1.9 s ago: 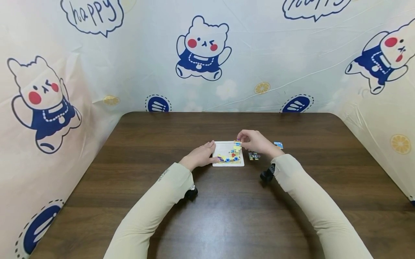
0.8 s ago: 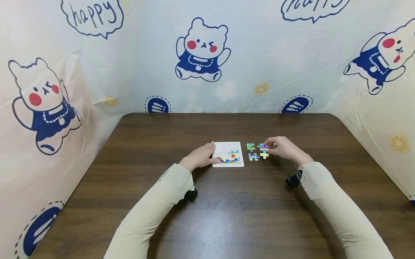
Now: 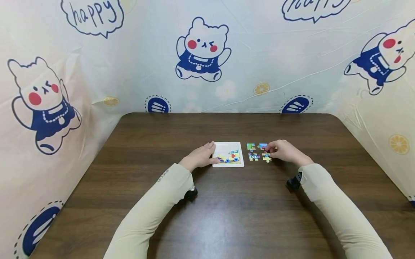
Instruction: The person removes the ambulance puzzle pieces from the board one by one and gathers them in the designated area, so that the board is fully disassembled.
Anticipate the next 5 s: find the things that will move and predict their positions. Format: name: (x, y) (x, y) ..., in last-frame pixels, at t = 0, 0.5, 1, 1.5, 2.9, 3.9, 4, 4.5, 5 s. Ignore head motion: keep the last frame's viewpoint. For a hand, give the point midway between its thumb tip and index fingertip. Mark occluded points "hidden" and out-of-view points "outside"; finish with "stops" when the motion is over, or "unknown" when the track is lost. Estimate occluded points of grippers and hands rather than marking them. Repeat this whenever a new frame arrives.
right hand: (262, 154) (261, 152) (254, 146) (242, 145) (229, 155) (229, 156) stops

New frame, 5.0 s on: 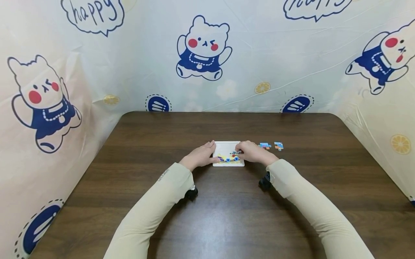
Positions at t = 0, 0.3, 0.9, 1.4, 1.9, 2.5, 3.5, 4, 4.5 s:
puzzle piece with red emblem: (234, 153) (234, 152) (237, 150) (251, 143) (266, 145) (280, 152) (282, 157) stops
right hand: (233, 155) (232, 156) (234, 148) (249, 141) (265, 142) (278, 150) (278, 154) (273, 146) (258, 144)

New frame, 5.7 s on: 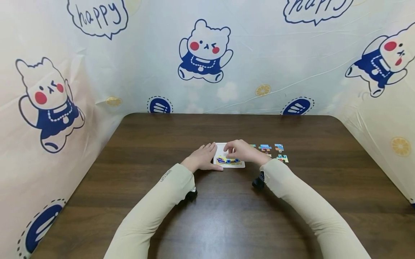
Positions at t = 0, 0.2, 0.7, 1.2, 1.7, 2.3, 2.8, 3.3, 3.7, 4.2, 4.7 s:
yellow corner puzzle piece with purple stripe: (221, 160) (221, 160) (220, 160) (220, 160) (221, 159) (222, 156) (232, 153) (245, 156) (251, 162) (257, 169) (257, 170)
right hand: (219, 155) (216, 157) (214, 159) (215, 159) (215, 157) (217, 155) (226, 151) (240, 154) (246, 159) (253, 165) (253, 167)

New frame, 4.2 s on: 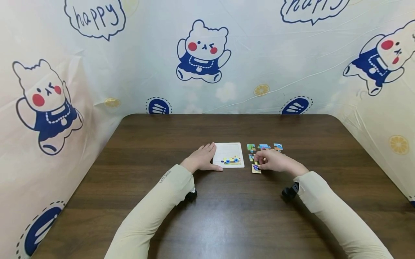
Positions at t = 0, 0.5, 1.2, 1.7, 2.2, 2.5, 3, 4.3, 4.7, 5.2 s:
right hand: (252, 165) (252, 167) (251, 167) (245, 161) (232, 158) (227, 160) (225, 162) (227, 160) (226, 160) (231, 155)

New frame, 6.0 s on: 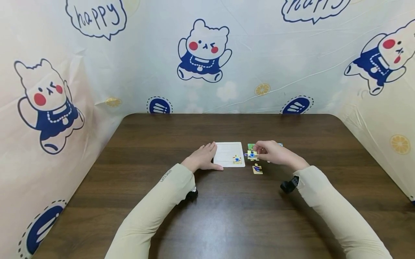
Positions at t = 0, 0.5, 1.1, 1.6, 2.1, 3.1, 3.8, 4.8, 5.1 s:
yellow edge puzzle piece with blue wheel: (252, 155) (263, 160) (271, 168) stops
right hand: (250, 155) (261, 160) (269, 167) (268, 167) (268, 168) (261, 160) (246, 155) (232, 161) (233, 163)

